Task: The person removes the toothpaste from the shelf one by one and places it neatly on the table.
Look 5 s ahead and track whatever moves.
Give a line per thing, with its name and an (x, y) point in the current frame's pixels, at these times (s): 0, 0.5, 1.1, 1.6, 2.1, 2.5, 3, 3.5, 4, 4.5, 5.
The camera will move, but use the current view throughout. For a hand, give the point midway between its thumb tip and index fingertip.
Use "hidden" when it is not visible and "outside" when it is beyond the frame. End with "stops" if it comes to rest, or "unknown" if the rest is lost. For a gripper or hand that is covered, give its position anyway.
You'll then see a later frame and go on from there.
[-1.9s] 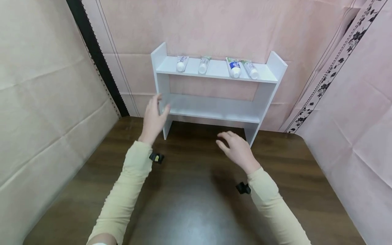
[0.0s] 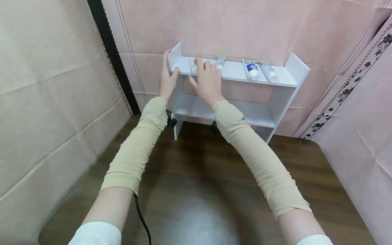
white toothpaste tube with blue lettering: (194, 66) (193, 69) (195, 76) (199, 89) (200, 142) (194, 167) (186, 170) (183, 170) (182, 174) stops
right hand: (191, 69) (192, 72) (194, 82) (201, 97) (201, 143) (193, 167) (182, 181) (178, 183) (187, 144) (214, 77) (217, 73)

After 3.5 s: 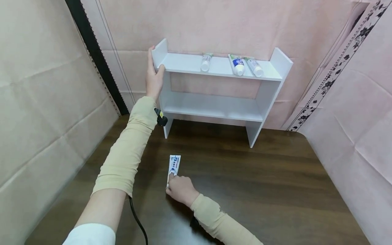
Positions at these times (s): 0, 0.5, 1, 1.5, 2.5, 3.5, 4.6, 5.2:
white toothpaste tube with green end: (206, 62) (206, 62) (206, 62) (205, 65) (207, 70) (219, 116) (199, 165) (199, 168)
right hand: (169, 182) (176, 142) (200, 74) (203, 70) (205, 74) (219, 118) (197, 170) (194, 175)

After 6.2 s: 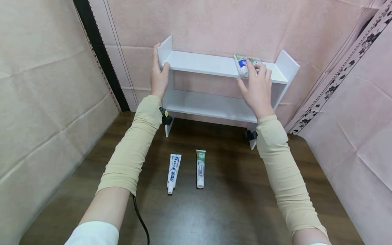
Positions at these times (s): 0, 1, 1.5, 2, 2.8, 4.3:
blue and green Crest toothpaste tube: (242, 65) (244, 72) (252, 92) (239, 143) (224, 165) (224, 169)
right hand: (241, 70) (245, 76) (253, 95) (241, 142) (223, 167) (225, 158)

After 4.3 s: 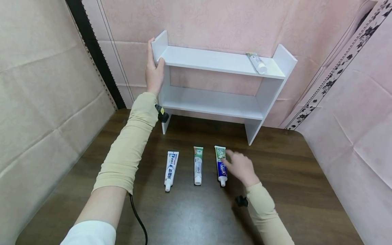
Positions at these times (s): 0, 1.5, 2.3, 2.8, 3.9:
white toothpaste tube with green end: (257, 63) (257, 67) (264, 87) (259, 141) (247, 169)
right hand: (222, 155) (259, 70) (266, 93) (263, 139) (244, 171)

